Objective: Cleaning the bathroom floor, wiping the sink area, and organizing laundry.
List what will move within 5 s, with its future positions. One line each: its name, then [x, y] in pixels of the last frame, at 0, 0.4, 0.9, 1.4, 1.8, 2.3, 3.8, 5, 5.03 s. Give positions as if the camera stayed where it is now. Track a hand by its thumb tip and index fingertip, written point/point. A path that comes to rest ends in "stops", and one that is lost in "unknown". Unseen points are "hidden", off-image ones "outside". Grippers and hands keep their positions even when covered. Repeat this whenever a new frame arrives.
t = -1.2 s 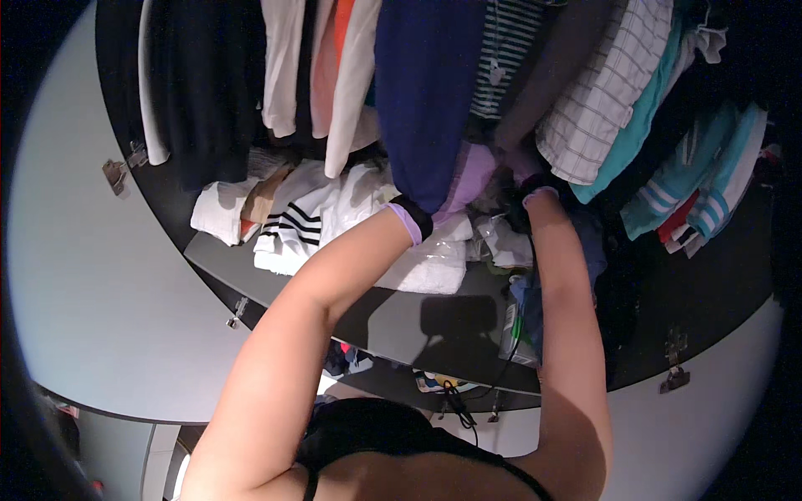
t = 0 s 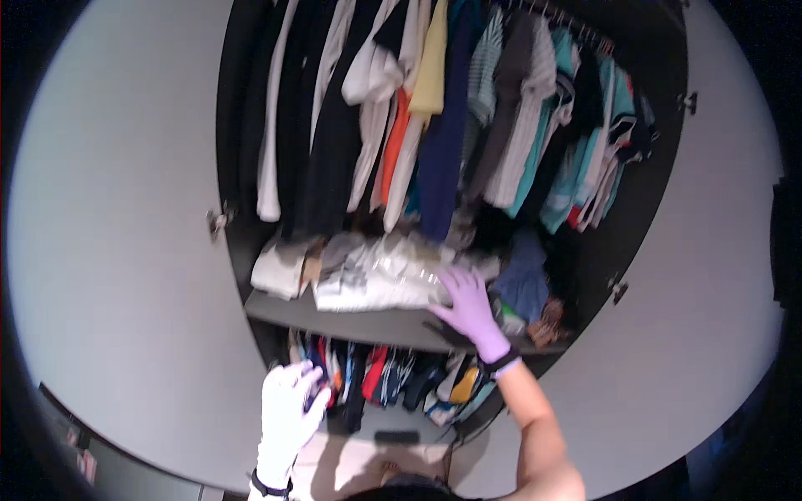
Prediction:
left hand: [327, 393]/[318, 374] [271, 462]/[258, 447] outside outside outside [156, 456]/[129, 443] [259, 465]/[236, 455] [155, 450]/[136, 436] [159, 452]/[140, 439]
right hand: [436, 301]/[446, 270] [426, 290]/[430, 269] [461, 376]/[461, 360] [482, 429]/[481, 418] [522, 436]/[522, 424] [530, 423]/[531, 414] [454, 372]/[455, 369] [490, 472]/[489, 467] [492, 476]/[490, 473]

